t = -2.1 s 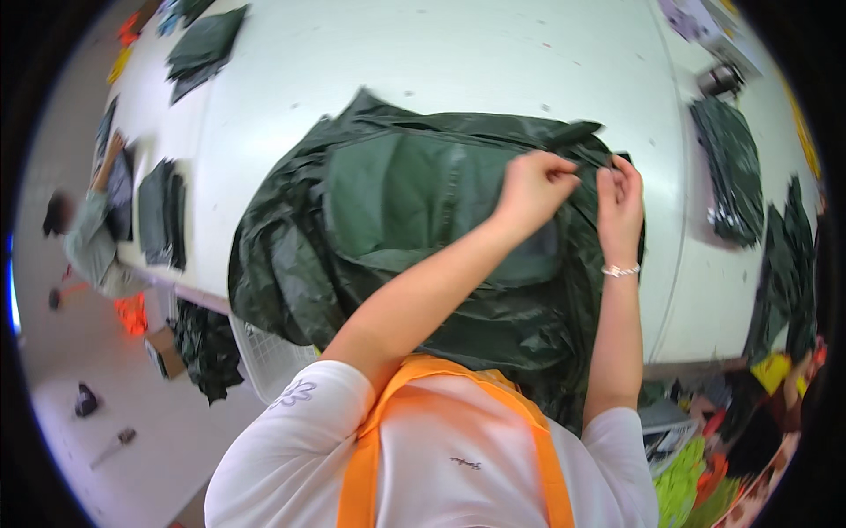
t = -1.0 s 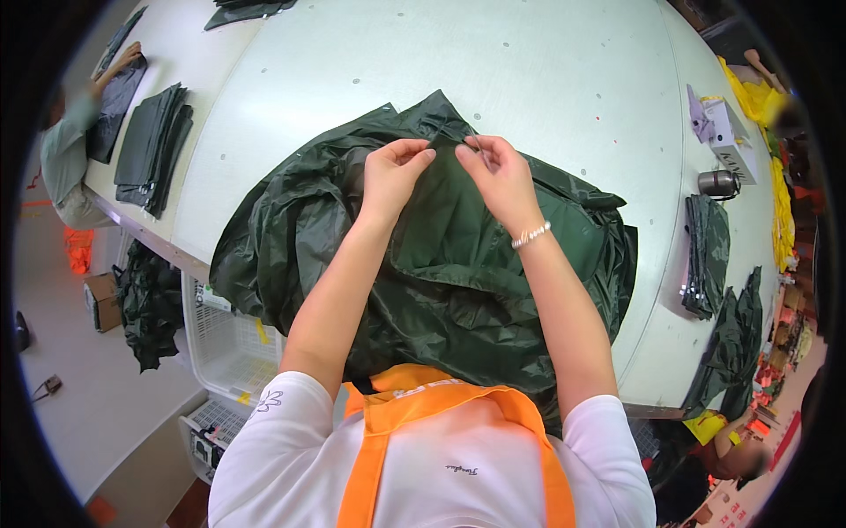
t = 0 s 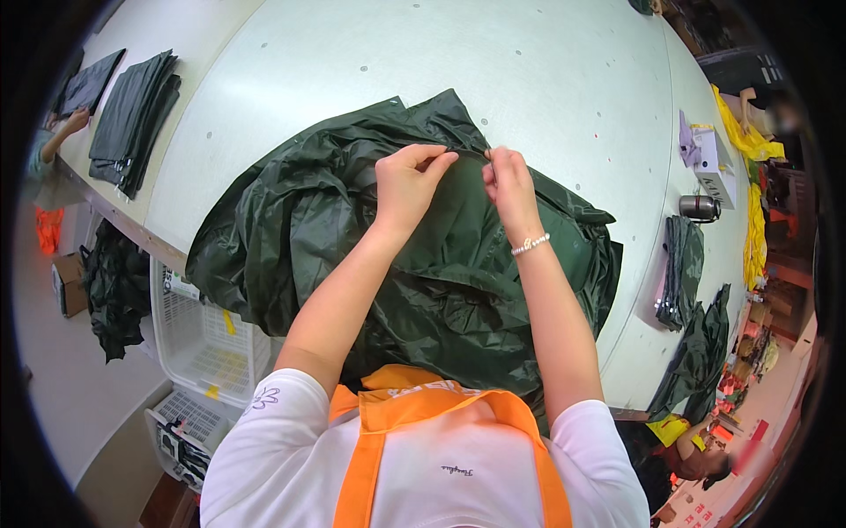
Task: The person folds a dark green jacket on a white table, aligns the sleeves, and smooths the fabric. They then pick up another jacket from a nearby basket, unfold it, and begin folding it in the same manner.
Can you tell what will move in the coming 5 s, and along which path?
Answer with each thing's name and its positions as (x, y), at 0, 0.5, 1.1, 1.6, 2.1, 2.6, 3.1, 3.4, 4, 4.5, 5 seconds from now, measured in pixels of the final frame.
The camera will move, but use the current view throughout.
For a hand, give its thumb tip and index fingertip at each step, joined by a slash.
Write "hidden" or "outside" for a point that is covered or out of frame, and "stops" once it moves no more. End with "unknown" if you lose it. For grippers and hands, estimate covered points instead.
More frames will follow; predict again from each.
dark green jacket: (412, 251) (415, 251) (416, 254) (423, 250) (450, 268) (450, 281) (449, 261) (437, 255) (450, 272) (437, 267) (434, 268)
small thread snips: (489, 153) (477, 163) (479, 172) (524, 181) (606, 326) stops
left hand: (452, 157)/(443, 150) (458, 163)/(454, 156) (458, 181)/(463, 175) (433, 153)/(431, 137) (385, 259)/(401, 237) (421, 216)/(403, 212) (452, 316)/(473, 295) (430, 300)/(442, 270) (482, 246)/(503, 227) (457, 269)/(470, 266) (460, 301)/(480, 290)
right hand: (487, 151)/(483, 161) (480, 166)/(483, 175) (482, 175)/(489, 181) (530, 187)/(532, 188) (606, 322)/(612, 324) (449, 332)/(451, 315) (495, 292)/(496, 286) (554, 272)/(560, 269) (503, 279)/(507, 257) (463, 314)/(470, 293) (480, 268)/(494, 261)

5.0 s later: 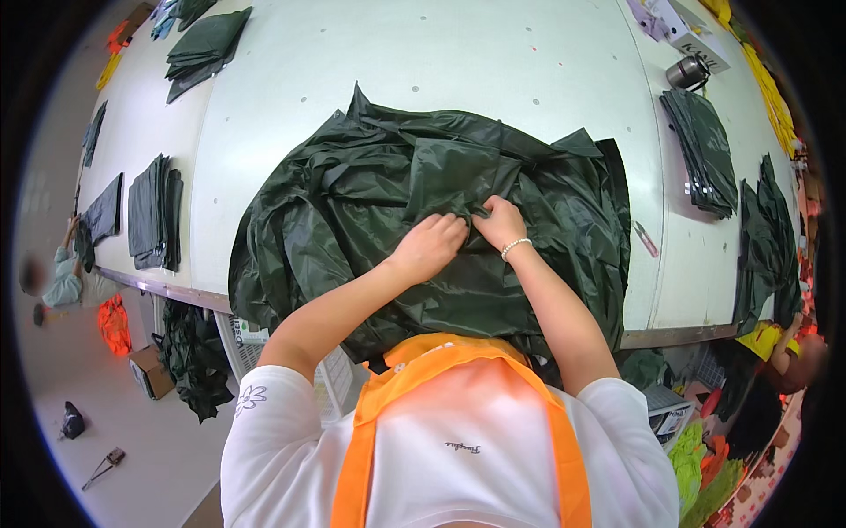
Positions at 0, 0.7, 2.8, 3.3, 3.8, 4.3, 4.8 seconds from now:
dark green jacket: (434, 235) (431, 233) (434, 223) (438, 217) (451, 221) (460, 209) (463, 209)
left hand: (455, 253)/(468, 235) (449, 226)/(457, 205) (423, 131)/(430, 124) (426, 128)/(434, 114) (498, 155)/(501, 118) (520, 134)/(508, 129) (517, 127)/(512, 128)
right hand: (472, 218)/(485, 206) (474, 181)/(483, 171) (473, 156)/(481, 148) (474, 133)/(486, 141) (527, 138)/(526, 120) (527, 129)/(528, 115) (531, 129)/(536, 121)

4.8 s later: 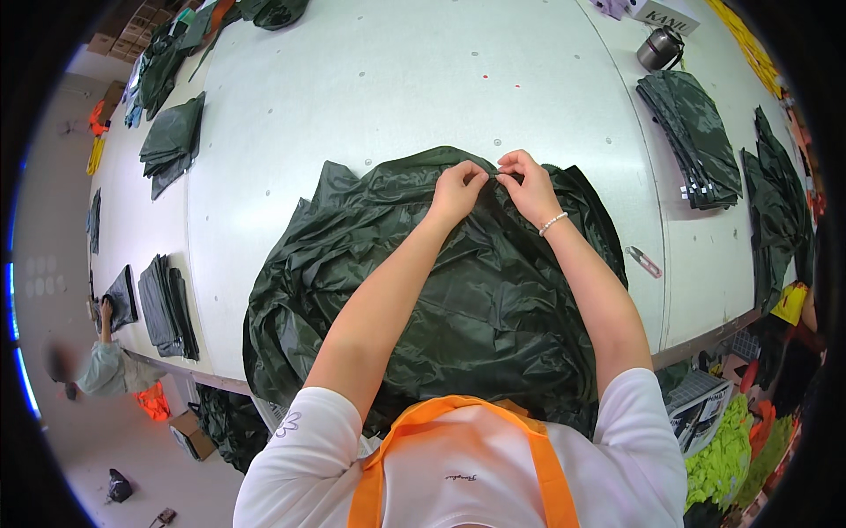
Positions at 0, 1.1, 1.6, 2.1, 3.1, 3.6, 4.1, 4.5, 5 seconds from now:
dark green jacket: (443, 280) (434, 287) (422, 290) (360, 359) (348, 374) (348, 383) (350, 382) (342, 384) (341, 383)
small thread snips: (645, 261) (645, 261) (656, 253) (278, 307) (271, 320) (266, 327) (270, 323) (261, 331) (249, 351)
left hand: (485, 176)/(481, 177) (344, 191)/(323, 183) (317, 214)/(313, 211) (303, 264)/(299, 253) (302, 273)/(306, 258) (289, 277)/(296, 262) (292, 277)/(298, 263) (298, 282)/(301, 272) (309, 283)/(293, 294)
right hand: (499, 178)/(503, 167) (555, 182)/(557, 168) (645, 258)/(649, 250) (324, 271)/(318, 243) (324, 276)/(326, 257) (310, 280)/(308, 267) (313, 278)/(315, 263) (310, 280)/(313, 265) (304, 293)/(305, 278)

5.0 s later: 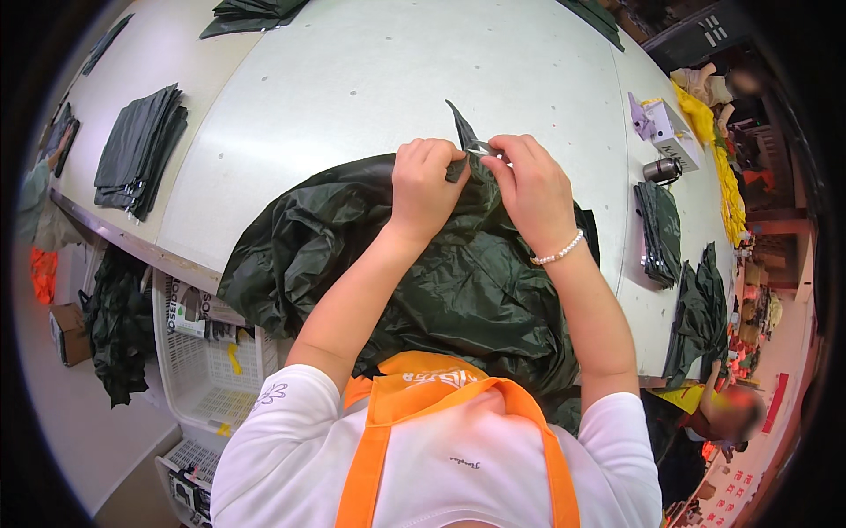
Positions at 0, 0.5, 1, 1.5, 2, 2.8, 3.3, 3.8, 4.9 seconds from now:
dark green jacket: (420, 267) (414, 269) (418, 270) (419, 269) (418, 269) (444, 263) (494, 255) (508, 254) (504, 246)
small thread snips: (486, 153) (475, 152) (490, 157) (492, 158) (492, 144) (498, 146) (617, 287) (606, 219) (569, 188)
left hand: (462, 161)/(456, 158) (469, 169)/(466, 165) (474, 177)/(474, 171) (478, 177)/(477, 175) (474, 163)/(466, 157) (461, 153)/(459, 147) (460, 235)/(455, 214) (544, 202)/(551, 186) (537, 184)/(535, 181)
right hand: (488, 159)/(499, 150) (491, 158)/(504, 158) (503, 153)/(515, 159) (502, 157)/(516, 164) (505, 147)/(515, 150) (483, 156)/(492, 152) (606, 282)/(615, 280) (582, 219)/(581, 215) (549, 196)/(555, 195)

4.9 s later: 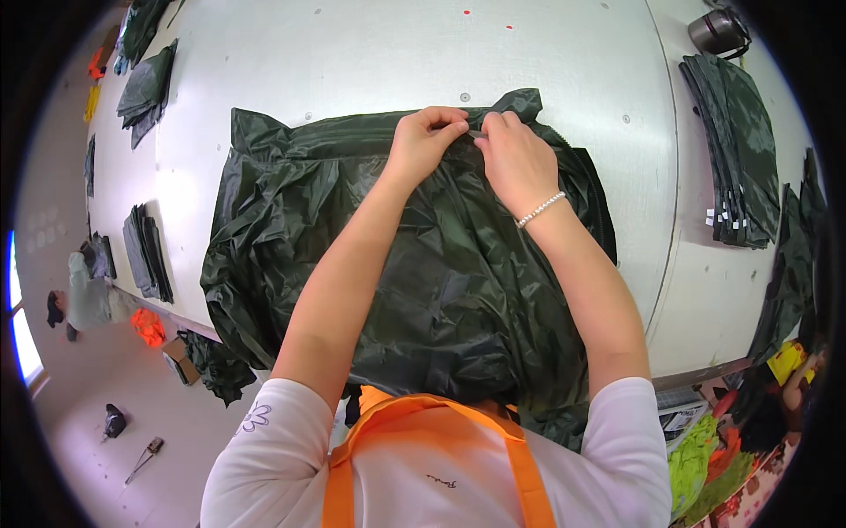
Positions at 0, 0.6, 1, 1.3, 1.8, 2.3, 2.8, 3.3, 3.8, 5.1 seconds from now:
dark green jacket: (412, 257) (413, 253) (429, 245) (437, 245) (428, 247) (439, 258) (438, 261) (434, 256) (409, 263) (512, 517)
small thread snips: (477, 135) (545, 126) (581, 137) (577, 112) (570, 97) (566, 119) (574, 157) (559, 143) (680, 262) (686, 302)
left hand: (462, 126)/(461, 121) (477, 163)/(466, 160) (524, 128)/(510, 118) (518, 113)/(509, 111) (520, 116)/(517, 111) (502, 150)/(517, 138) (489, 157)/(516, 148) (491, 154)/(514, 142) (350, 201)/(356, 204) outside
right hand: (481, 144)/(494, 137) (519, 132)/(540, 119) (554, 141)/(556, 137) (544, 119)/(546, 116) (539, 101)/(542, 111) (529, 129)/(540, 155) (562, 160)/(566, 166) (562, 150)/(564, 154) (678, 265)/(687, 264) outside

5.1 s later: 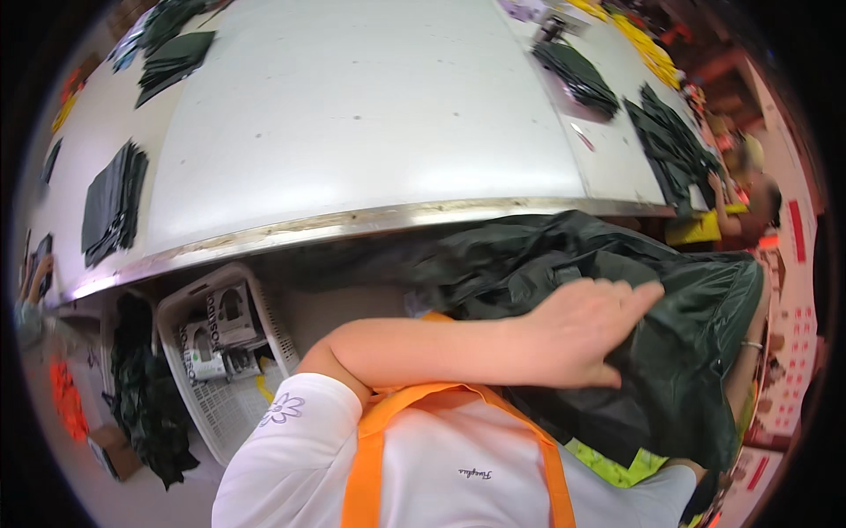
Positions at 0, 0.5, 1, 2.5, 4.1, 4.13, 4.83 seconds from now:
dark green jacket: (608, 330) (566, 137) (436, 29) (357, 130) (373, 127) stops

